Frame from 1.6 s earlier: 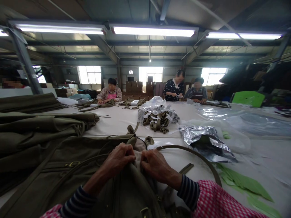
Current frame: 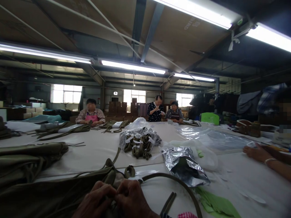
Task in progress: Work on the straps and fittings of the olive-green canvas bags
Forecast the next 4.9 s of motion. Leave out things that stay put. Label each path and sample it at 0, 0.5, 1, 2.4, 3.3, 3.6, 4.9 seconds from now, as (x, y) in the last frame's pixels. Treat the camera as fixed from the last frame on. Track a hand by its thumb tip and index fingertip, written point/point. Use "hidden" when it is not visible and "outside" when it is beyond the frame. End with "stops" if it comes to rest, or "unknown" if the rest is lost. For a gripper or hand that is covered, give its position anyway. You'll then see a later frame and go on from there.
olive-green canvas bag with straps: (70, 199) (71, 201) (69, 206) outside (60, 214) outside outside
left hand: (115, 195)/(115, 200) (113, 194)/(111, 205) (115, 192)/(111, 202) (116, 193)/(115, 201) (116, 193)/(114, 203) (116, 192)/(112, 202) outside
right hand: (114, 198)/(116, 200) (122, 191)/(118, 194) (117, 186)/(120, 190) (116, 194)/(117, 197) (116, 193)/(119, 195) (114, 193)/(118, 196) (127, 183)/(127, 175)

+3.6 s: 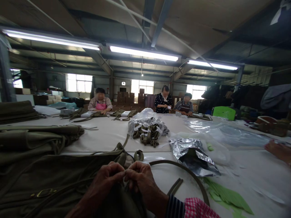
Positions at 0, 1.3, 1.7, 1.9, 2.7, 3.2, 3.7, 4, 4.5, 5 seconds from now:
olive-green canvas bag with straps: (77, 187) (73, 195) (75, 189) (79, 185) (82, 164) (71, 190) (69, 178) (82, 177) (80, 179) (92, 186)
left hand: (127, 172)/(124, 179) (111, 190)/(117, 192) (110, 171)/(121, 161) (116, 149)/(119, 150) (122, 157)/(107, 165) (115, 167)/(118, 167) (127, 147)/(122, 148) (126, 139)/(123, 141) (122, 132)/(122, 138) unknown
right hand: (125, 172)/(129, 175) (137, 165)/(136, 158) (135, 166)/(134, 163) (126, 184)/(127, 179) (116, 179)/(118, 173) (127, 180)/(118, 181) (131, 179)/(125, 179) (136, 145)/(132, 143) (123, 137)/(123, 139) (134, 166)/(135, 169)

